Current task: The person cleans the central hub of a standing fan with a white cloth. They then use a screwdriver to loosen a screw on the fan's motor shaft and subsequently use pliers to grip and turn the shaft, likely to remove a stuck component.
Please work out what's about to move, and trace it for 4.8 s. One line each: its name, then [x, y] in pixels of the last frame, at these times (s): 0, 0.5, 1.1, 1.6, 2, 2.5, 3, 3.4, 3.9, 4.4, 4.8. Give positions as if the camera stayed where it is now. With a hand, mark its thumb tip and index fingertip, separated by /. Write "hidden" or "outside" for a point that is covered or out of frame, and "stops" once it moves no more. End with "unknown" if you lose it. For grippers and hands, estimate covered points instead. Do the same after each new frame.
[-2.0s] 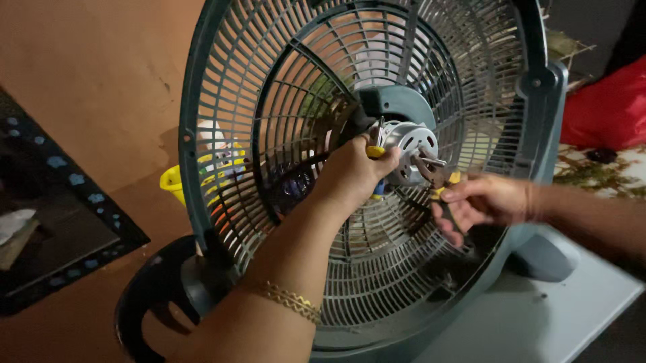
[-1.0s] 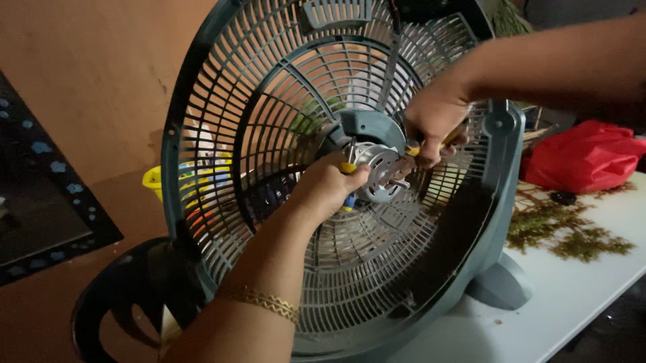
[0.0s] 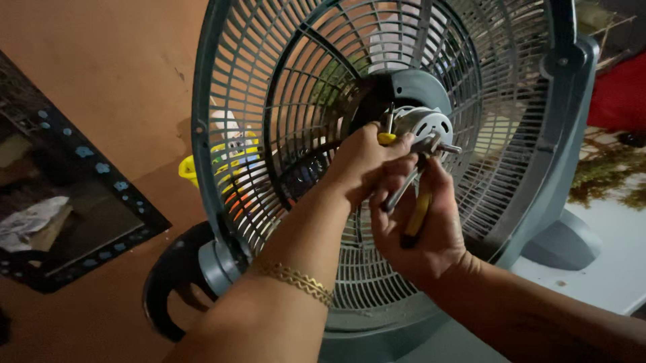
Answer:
yellow and black pliers: [422, 169] [448, 185] [460, 119] [468, 126] [449, 175] [418, 176] [436, 181] [475, 135] [450, 117] [515, 193] [453, 209]
left hand: [411, 131]/[405, 144] [414, 141]/[381, 130] [416, 147]/[382, 139] [409, 146]/[376, 129] [414, 141]/[372, 121] [410, 137]/[382, 127] [403, 134]/[386, 126] [404, 140]/[390, 115] [400, 144]/[386, 119] [407, 138]/[391, 117] [411, 145]/[390, 111]
right hand: [431, 159]/[414, 162] [449, 193]/[436, 214] [482, 125]/[483, 115] [476, 144]/[484, 142] [440, 180]/[446, 195] [430, 160]/[409, 165] [438, 188]/[419, 200] [480, 151]/[486, 153] [476, 117]/[475, 88] [518, 197]/[496, 205] [454, 217]/[419, 210]

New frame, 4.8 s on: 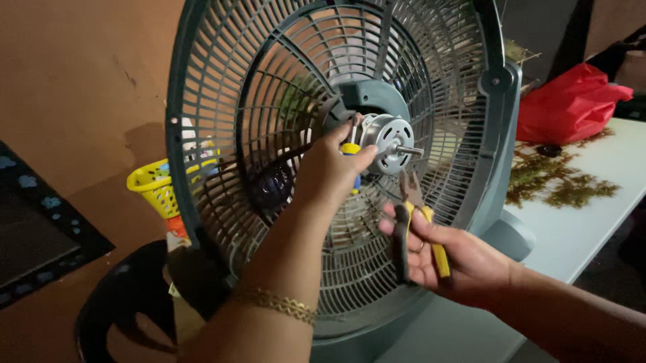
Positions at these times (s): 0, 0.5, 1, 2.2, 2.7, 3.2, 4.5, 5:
yellow and black pliers: [416, 208] [374, 213] [389, 208] [430, 117] [478, 141] [455, 151] [424, 152] [439, 174]
blue and yellow screwdriver: [350, 150] [352, 153] [347, 155] [350, 158] [353, 157] [385, 183] [389, 171] [402, 175]
left hand: [376, 149]/[355, 118] [375, 152]/[358, 121] [373, 157]/[356, 134] [373, 158]/[357, 124] [375, 147]/[362, 138] [403, 172]/[387, 151] [409, 163]/[391, 156] [422, 170]/[400, 138]
right hand: [417, 215]/[385, 211] [408, 193]/[374, 179] [402, 199]/[369, 191] [446, 124]/[457, 109] [491, 150]/[491, 162] [443, 171]/[420, 163] [430, 146]/[409, 150] [436, 169]/[432, 178]

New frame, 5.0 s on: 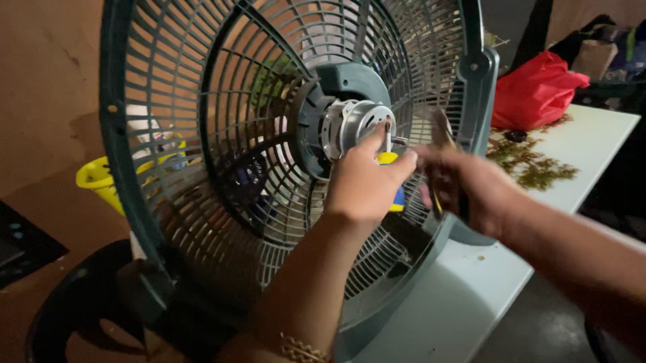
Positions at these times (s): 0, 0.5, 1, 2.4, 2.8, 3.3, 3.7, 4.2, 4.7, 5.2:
yellow and black pliers: [443, 161] [453, 282] [441, 279] [441, 279] [441, 279] [441, 279] [441, 279] [444, 277] [464, 293] [425, 192]
blue and yellow screwdriver: [389, 160] [372, 172] [381, 171] [372, 178] [371, 180] [375, 179] [367, 184] [344, 180] [348, 185] [357, 174]
left hand: [411, 155]/[387, 119] [394, 162]/[373, 145] [401, 164]/[373, 132] [393, 168]/[377, 149] [393, 170]/[368, 153] [395, 179]/[402, 160] [392, 176]/[375, 172] [367, 171]/[341, 153] [365, 179]/[337, 151] [372, 160]/[346, 141]
right hand: [424, 153]/[419, 163] [437, 271]/[453, 264] [435, 247]/[435, 261] [404, 181]/[401, 188] [403, 174]/[396, 178] [403, 150]/[389, 138] [410, 167]/[395, 169] [429, 281]/[453, 266] [455, 280]/[458, 292] [430, 203]/[417, 204]

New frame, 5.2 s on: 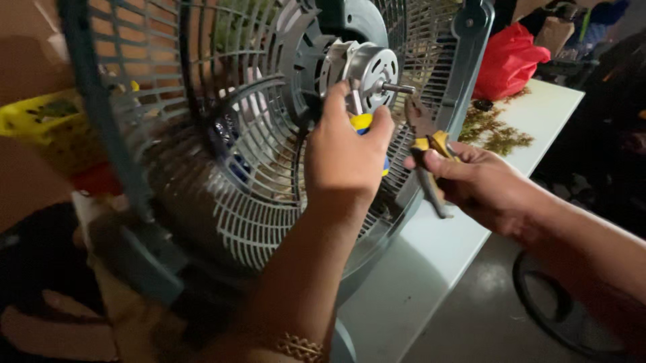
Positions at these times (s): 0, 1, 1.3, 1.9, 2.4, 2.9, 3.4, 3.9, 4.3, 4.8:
yellow and black pliers: [429, 144] [431, 97] [433, 89] [436, 73] [444, 70] [447, 74] [427, 109] [446, 88] [441, 72] [440, 78]
blue and yellow screwdriver: [361, 123] [387, 122] [384, 114] [382, 110] [380, 106] [380, 105] [379, 106] [385, 106] [379, 108] [355, 84]
left hand: [381, 107]/[348, 86] [412, 105]/[397, 98] [410, 94]/[395, 95] [409, 91]/[396, 100] [407, 87]/[391, 93] [408, 87]/[396, 97] [409, 88]/[401, 94] [416, 99]/[412, 83] [407, 91]/[397, 96] [393, 54]/[361, 48]
right hand: [429, 157]/[413, 159] [440, 111]/[415, 95] [440, 101]/[415, 84] [448, 85]/[411, 75] [441, 88]/[413, 87] [424, 94]/[433, 99] [418, 114]/[413, 143] [429, 101]/[418, 116] [420, 92]/[426, 104] [438, 109]/[432, 113]

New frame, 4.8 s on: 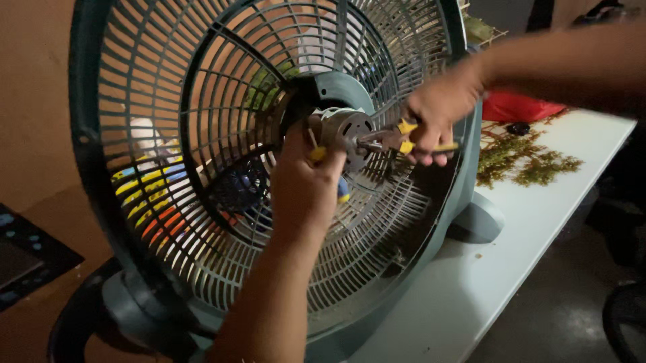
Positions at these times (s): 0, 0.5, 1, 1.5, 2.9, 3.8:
yellow and black pliers: [406, 138] [376, 191] [356, 189] [386, 212] [393, 181] [377, 179]
blue and yellow screwdriver: [319, 154] [319, 157] [302, 136] [311, 170] [339, 203] [340, 201]
left hand: [343, 130]/[325, 124] [341, 151]/[333, 142] [325, 133]/[309, 130] [330, 173]/[329, 154] [351, 197]/[309, 152] [353, 196]/[312, 151]
right hand: [421, 161]/[421, 163] [361, 206]/[361, 213] [356, 174]/[347, 177] [375, 205]/[355, 216] [382, 194]/[395, 205] [362, 196]/[378, 196]

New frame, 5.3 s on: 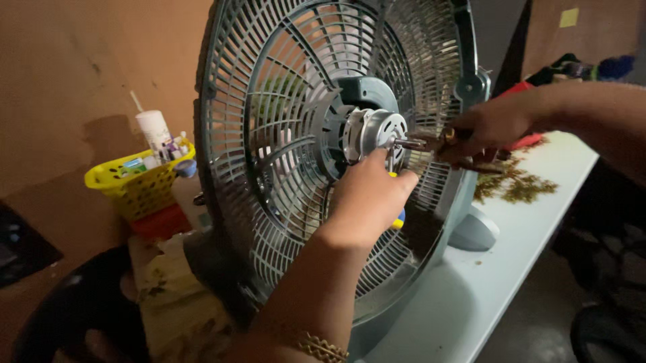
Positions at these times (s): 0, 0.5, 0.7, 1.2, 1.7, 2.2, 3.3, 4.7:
yellow and black pliers: [447, 144] [433, 137] [430, 133] [435, 138] [425, 173] [405, 176] [413, 174] [424, 160]
blue and yellow screwdriver: [392, 177] [389, 169] [377, 149] [379, 145] [377, 154] [369, 162] [363, 166] [363, 169]
left hand: [412, 172]/[392, 163] [405, 167]/[393, 168] [399, 141]/[385, 142] [402, 133]/[383, 117] [402, 142]/[385, 116] [392, 146]/[381, 121] [384, 149]/[375, 126] [384, 155]/[374, 132]
right hand: [442, 163]/[450, 164] [440, 147]/[442, 141] [439, 147]/[437, 150] [454, 157]/[470, 151] [419, 194]/[421, 205] [403, 178]/[403, 191] [407, 188]/[406, 199] [424, 183]/[427, 189]

